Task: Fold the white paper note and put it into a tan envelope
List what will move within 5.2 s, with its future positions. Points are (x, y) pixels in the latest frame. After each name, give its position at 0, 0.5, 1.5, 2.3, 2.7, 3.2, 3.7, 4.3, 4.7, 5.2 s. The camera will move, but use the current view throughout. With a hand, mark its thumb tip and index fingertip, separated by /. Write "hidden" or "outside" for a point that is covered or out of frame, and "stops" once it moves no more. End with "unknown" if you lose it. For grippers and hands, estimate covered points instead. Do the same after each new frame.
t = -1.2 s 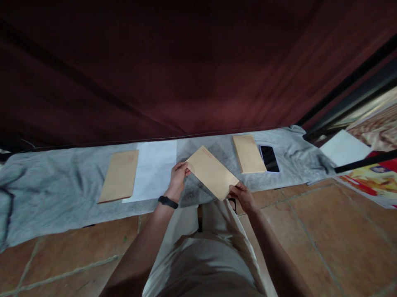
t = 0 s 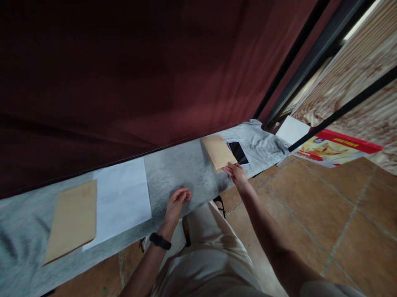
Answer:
white paper note: (120, 200) (120, 200) (120, 200) (118, 198) (122, 202) (164, 194) (170, 192) (170, 192) (153, 153) (168, 181)
left hand: (188, 191)/(187, 191) (187, 192)/(187, 191) (185, 197)/(187, 197) (148, 222)/(147, 211) (152, 216)/(160, 211) (196, 208)/(199, 203) (187, 208)/(184, 201) (150, 192)/(147, 192) (127, 167)/(123, 168) (149, 195)/(154, 191)

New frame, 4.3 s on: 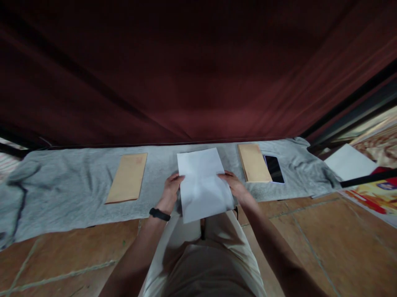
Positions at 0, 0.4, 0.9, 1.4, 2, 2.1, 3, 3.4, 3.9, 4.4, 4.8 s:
white paper note: (203, 182) (204, 144) (203, 172) stops
left hand: (187, 176)/(184, 176) (182, 149)/(179, 150) (184, 179)/(189, 177) (184, 180)/(192, 172) (196, 182)/(191, 170) (195, 180)/(190, 169) (195, 161)/(193, 153) (195, 169)/(192, 160) (198, 182)/(198, 171) (197, 192)/(195, 180) (208, 201)/(208, 189)
right hand: (218, 177)/(218, 174) (225, 147)/(225, 144) (224, 171)/(218, 168) (209, 178)/(204, 170) (211, 178)/(211, 168) (211, 177)/(211, 167) (203, 158)/(203, 150) (206, 158)/(208, 150) (202, 179)/(201, 170) (212, 184)/(211, 173) (208, 189)/(207, 179)

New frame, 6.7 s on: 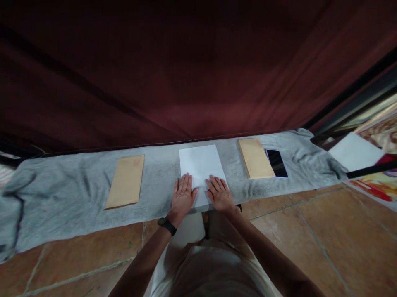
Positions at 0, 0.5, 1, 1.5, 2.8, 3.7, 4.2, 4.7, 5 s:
white paper note: (202, 173) (202, 173) (202, 173) (202, 173) (204, 181) (207, 183) (205, 184) (207, 174) (206, 172)
left hand: (197, 189)/(193, 177) (211, 167)/(207, 157) (195, 162)/(191, 153) (188, 198)/(194, 187) (189, 208)/(195, 205) (187, 196)/(190, 194) (188, 198)/(193, 195) (189, 189)/(190, 188) (190, 179)/(187, 187)
right hand: (208, 192)/(206, 181) (207, 193)/(206, 181) (207, 193)/(206, 181) (207, 192)/(205, 181) (227, 201)/(218, 194) (226, 193)/(221, 190) (225, 194)/(221, 193) (225, 186)/(221, 185) (224, 178)/(223, 180)

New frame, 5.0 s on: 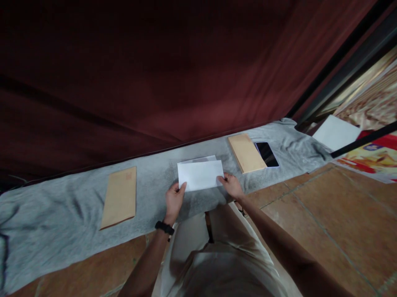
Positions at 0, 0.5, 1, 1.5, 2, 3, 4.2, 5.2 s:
left hand: (185, 184)/(184, 192) (184, 181)/(183, 187) (183, 180)/(181, 185) (183, 179)/(181, 184) (183, 179)/(180, 184) (183, 179)/(178, 181) (194, 176)/(190, 167) (191, 180)/(187, 170)
right hand: (219, 177)/(218, 179) (218, 173)/(221, 177) (216, 170)/(220, 174) (217, 169)/(220, 172) (217, 169)/(221, 172) (201, 179)/(201, 169) (197, 169)/(197, 162) (206, 169)/(208, 160)

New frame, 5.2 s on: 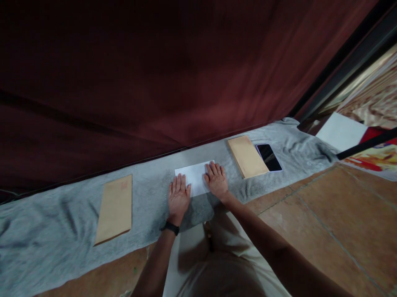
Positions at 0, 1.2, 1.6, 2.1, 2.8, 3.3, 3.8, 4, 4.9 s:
white paper note: (196, 179) (207, 175) (203, 181) stops
left hand: (189, 187)/(185, 176) (180, 193)/(177, 183) (199, 196)/(199, 184) (204, 185)/(202, 173) (198, 192)/(189, 181) (202, 198)/(196, 186) (207, 213)/(206, 198) (208, 215)/(206, 200) (210, 218)/(209, 202)
right hand: (206, 175)/(207, 165) (222, 176)/(220, 178) (219, 188)/(216, 184) (202, 181)/(201, 173) (205, 174)/(206, 164) (191, 179)/(187, 171) (189, 172)/(185, 165) (189, 175)/(186, 168) (200, 174)/(196, 167)

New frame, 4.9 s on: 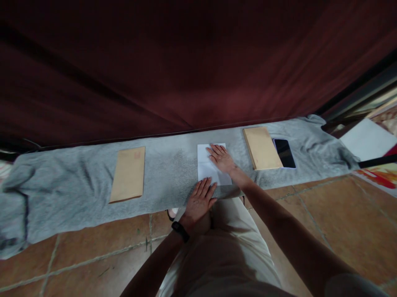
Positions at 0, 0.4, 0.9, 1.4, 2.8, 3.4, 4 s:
left hand: (215, 199)/(216, 184) (215, 197)/(216, 183) (219, 178)/(212, 165) (214, 179)/(203, 166) (207, 179)/(201, 166) (210, 174)/(204, 162) (202, 179)/(201, 170)
right hand: (211, 157)/(207, 150) (220, 159)/(218, 150) (219, 174)/(217, 163) (222, 174)/(224, 162) (224, 175)/(225, 164) (218, 171)/(220, 161) (226, 180)/(226, 169)

